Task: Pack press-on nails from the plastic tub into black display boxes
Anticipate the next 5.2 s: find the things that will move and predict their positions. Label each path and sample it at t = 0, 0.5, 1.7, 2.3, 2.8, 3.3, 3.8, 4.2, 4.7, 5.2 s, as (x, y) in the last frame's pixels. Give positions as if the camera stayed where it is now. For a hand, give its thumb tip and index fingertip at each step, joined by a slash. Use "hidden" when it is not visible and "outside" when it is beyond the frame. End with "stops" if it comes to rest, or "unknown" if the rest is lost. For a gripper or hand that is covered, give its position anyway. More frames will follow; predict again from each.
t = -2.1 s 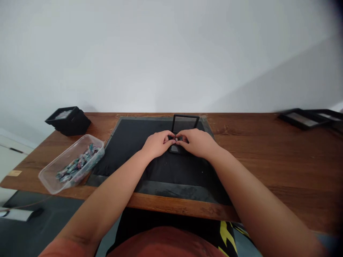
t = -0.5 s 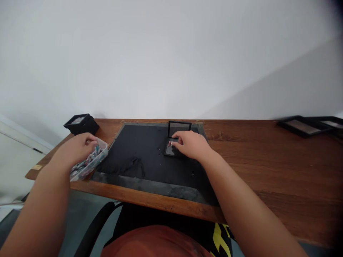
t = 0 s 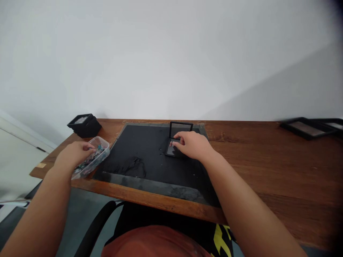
blue-gray press-on nail: hidden hidden (164, 134) (163, 138) (170, 140) (183, 138) (177, 144) (178, 144) hidden hidden
left hand: (97, 150)/(95, 151) (94, 146)/(91, 145) (171, 134)/(168, 130) (168, 138)/(167, 131) unknown
right hand: (174, 143)/(175, 139) (174, 143)/(175, 139) (170, 137)/(166, 127) (166, 144)/(166, 138) (169, 148)/(171, 140) (183, 145)/(183, 138) (176, 150)/(178, 143) (178, 151)/(179, 142) (169, 145)/(169, 138) (171, 140)/(170, 134)

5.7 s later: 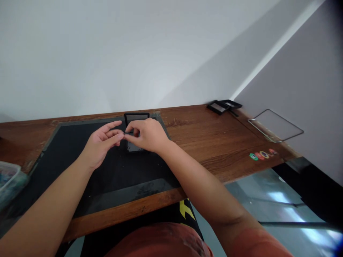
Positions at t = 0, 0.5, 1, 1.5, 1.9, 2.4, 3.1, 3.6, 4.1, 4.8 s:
gray patterned press-on nail: (124, 134) (122, 134) (119, 139) (126, 134) (143, 139) (141, 139) stops
left hand: (125, 135)/(121, 122) (120, 133)/(117, 121) (120, 132)/(117, 127) (119, 129)/(117, 126) (125, 139)/(121, 138) (130, 141)/(130, 134) (119, 134)/(117, 126) outside outside outside
right hand: (124, 136)/(126, 133) (116, 130)/(123, 136) (119, 145)/(122, 137) (128, 139)/(128, 131) (144, 145)/(146, 139) (142, 143)/(142, 137) (139, 137)/(145, 136) (137, 128)/(151, 135) (139, 127)/(149, 132) (138, 129)/(148, 133)

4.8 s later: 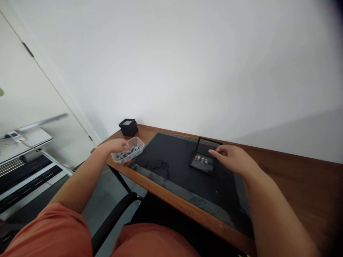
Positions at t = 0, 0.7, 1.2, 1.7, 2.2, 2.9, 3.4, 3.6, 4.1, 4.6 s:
small grayish press-on nail: hidden hidden hidden (199, 151) (197, 153) (203, 156) (204, 155) stops
left hand: (126, 151)/(127, 151) (179, 147)/(183, 147) (198, 150)/(198, 150) (201, 151)/(197, 149) (200, 156)/(192, 155) (204, 157)/(199, 158) (204, 154)/(204, 152) stops
right hand: (209, 150)/(217, 158) (209, 151)/(214, 154) (199, 152)/(201, 148) (200, 150)/(201, 152) (197, 153)/(201, 159) (203, 156)/(205, 162) (202, 158)/(204, 162) (201, 158)/(204, 162) (203, 155)/(206, 152) (203, 159)/(203, 154)

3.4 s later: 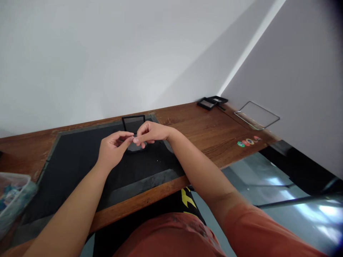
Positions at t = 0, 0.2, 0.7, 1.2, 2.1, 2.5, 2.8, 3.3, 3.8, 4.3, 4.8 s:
small grayish press-on nail: (133, 138) (133, 136) (133, 136) (134, 136) (143, 138) stops
left hand: (133, 137)/(133, 135) (134, 136)/(132, 135) (135, 136)/(132, 136) (134, 136)/(134, 135) (132, 144)/(130, 138) (132, 142)/(130, 140) stops
right hand: (133, 144)/(137, 146) (132, 144)/(137, 145) (132, 140)/(135, 134) (134, 144)/(133, 138) (144, 142)/(145, 137) (143, 144)/(142, 137) (144, 144)/(141, 136) (143, 146)/(140, 136) (142, 142)/(139, 137) (144, 143)/(141, 135) (145, 141)/(143, 135)

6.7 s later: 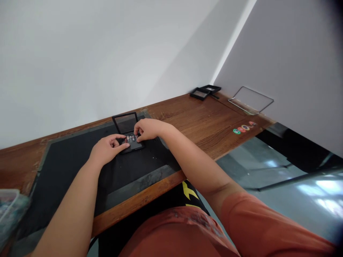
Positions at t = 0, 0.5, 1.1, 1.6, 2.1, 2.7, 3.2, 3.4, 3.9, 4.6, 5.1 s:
left hand: (129, 144)/(125, 139) (128, 142)/(125, 139) (127, 139)/(123, 135) (127, 140)/(123, 136) (128, 139)/(123, 136) (126, 139)/(123, 136) (126, 140)/(122, 135) (127, 141)/(122, 135) (127, 141)/(123, 137) (127, 140)/(122, 139) (126, 139)/(121, 146)
right hand: (138, 141)/(136, 136) (139, 141)/(137, 136) (137, 141)/(135, 135) (130, 143)/(129, 135) (131, 138)/(130, 135) (128, 140)/(131, 135) (133, 137)/(130, 130) (135, 136)/(134, 130) (135, 137)/(135, 133) (137, 138)/(135, 133) (140, 140)/(139, 134)

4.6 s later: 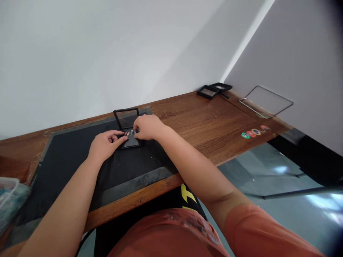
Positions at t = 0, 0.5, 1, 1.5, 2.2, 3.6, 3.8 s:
left hand: (127, 137)/(122, 135) (126, 136)/(121, 143) (126, 139)/(122, 146) (129, 151)/(126, 148) (125, 140)/(117, 137) outside (15, 162)/(21, 167)
right hand: (137, 135)/(135, 130) (140, 138)/(140, 131) (140, 134)/(138, 129) (142, 128)/(137, 126) (142, 134)/(136, 131) (126, 120)/(134, 125) (123, 128)/(128, 130)

